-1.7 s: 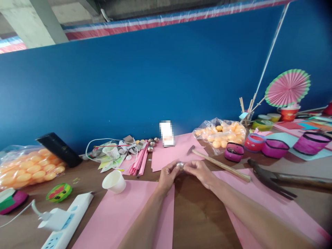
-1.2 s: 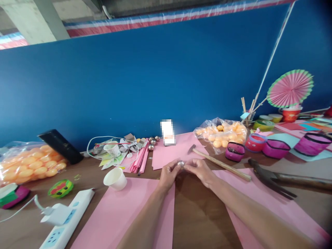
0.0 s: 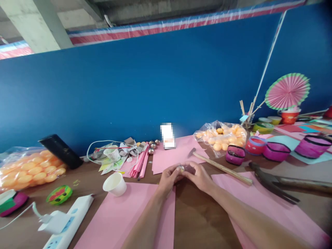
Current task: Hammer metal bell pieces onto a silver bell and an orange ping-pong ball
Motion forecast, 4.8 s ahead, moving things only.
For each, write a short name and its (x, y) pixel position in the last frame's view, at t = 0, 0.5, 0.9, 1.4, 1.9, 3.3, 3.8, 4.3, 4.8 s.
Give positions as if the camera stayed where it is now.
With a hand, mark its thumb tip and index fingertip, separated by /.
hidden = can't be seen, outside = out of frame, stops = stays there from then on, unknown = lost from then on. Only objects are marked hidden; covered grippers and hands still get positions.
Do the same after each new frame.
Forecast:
silver bell with orange ball: (181, 169) (170, 163) stops
small hammer with light wooden handle: (218, 166) (217, 166) (209, 163) (202, 169) (202, 170) (203, 169) (202, 168) (216, 163) (216, 165)
left hand: (179, 168)/(183, 164) (167, 163)/(168, 157) (164, 162)/(165, 158) (167, 163)/(167, 160) (167, 163)/(168, 160) (166, 163)/(170, 163) stops
right hand: (183, 172)/(181, 165) (206, 160)/(205, 158) (200, 158)/(198, 157) (193, 166)/(187, 158) (192, 166)/(187, 159) (194, 165)/(189, 158) (193, 165)/(188, 158) (203, 159)/(201, 157) (193, 164)/(189, 162)

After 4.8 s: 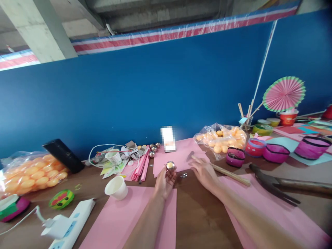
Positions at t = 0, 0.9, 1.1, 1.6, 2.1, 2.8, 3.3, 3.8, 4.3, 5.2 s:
silver bell with orange ball: (170, 165) (171, 165) (167, 164) (166, 164) (167, 164) (168, 164) (168, 165) (175, 166) (175, 167) (177, 168)
left hand: (167, 165)/(171, 165) (167, 165)/(171, 164) (163, 164)/(168, 163) (162, 164)/(166, 164) (163, 164)/(167, 164) (164, 164)/(167, 164) (165, 164)/(168, 164) (171, 167)/(171, 161) (173, 167)/(173, 162) (179, 171)/(177, 164)
right hand: (194, 167)/(189, 165) (191, 170)/(189, 170) (190, 169)/(189, 171) (187, 171)/(186, 173) (189, 169)/(188, 171) (187, 172)/(187, 175) (187, 175)/(187, 177) (188, 169)/(188, 172) (187, 170)/(187, 171) (187, 169)/(186, 169)

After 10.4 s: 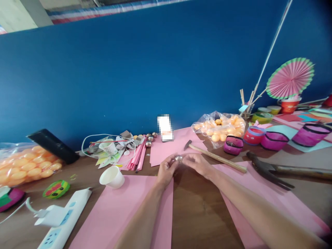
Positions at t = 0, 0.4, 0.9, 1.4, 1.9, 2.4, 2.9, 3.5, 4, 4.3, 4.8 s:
silver bell with orange ball: (178, 158) (179, 159) (179, 159) (179, 159) (179, 159) (178, 160) (179, 159) (178, 159) (178, 160) (176, 160) (171, 157)
left hand: (179, 161)/(178, 153) (179, 162)/(178, 153) (180, 161)/(178, 153) (179, 161)/(179, 154) (178, 159)/(179, 155) (174, 158)/(179, 154) (176, 159)/(178, 154) (176, 159)/(178, 154) (177, 159)/(178, 155) (174, 157)/(176, 154) (168, 155)/(171, 154)
right hand: (183, 160)/(182, 163) (184, 160)/(184, 161) (183, 159)/(183, 158) (182, 160)/(182, 157) (181, 163)/(180, 157) (181, 162)/(181, 157) (182, 160)/(180, 155) (182, 161)/(181, 157) (182, 163)/(180, 157) (183, 159)/(181, 155) (186, 162)/(182, 161)

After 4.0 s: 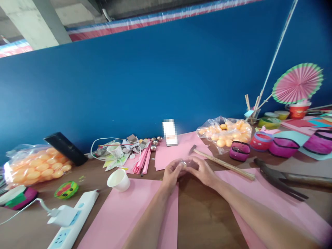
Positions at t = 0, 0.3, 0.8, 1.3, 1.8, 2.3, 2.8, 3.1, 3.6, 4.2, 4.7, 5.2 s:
silver bell with orange ball: (183, 165) (181, 164) (176, 162) (176, 162) (173, 160) (170, 158) (171, 158) (172, 159) stops
small hammer with light wooden handle: (220, 162) (220, 162) (220, 162) (220, 162) (221, 162) (220, 161) (212, 161) (207, 163) stops
left hand: (182, 163)/(183, 160) (179, 162)/(181, 159) (173, 159)/(176, 159) (172, 159)/(177, 159) (169, 158)/(171, 153) (167, 159)/(168, 155) (168, 158)/(168, 156) (170, 160)/(169, 155) (171, 160)/(171, 154) stops
right hand: (187, 167)/(185, 161) (189, 163)/(186, 160) (191, 167)/(187, 166) (190, 167)/(190, 170) (205, 156)/(205, 153) (208, 155)/(205, 155) (200, 157)/(196, 153) (194, 160)/(194, 160) stops

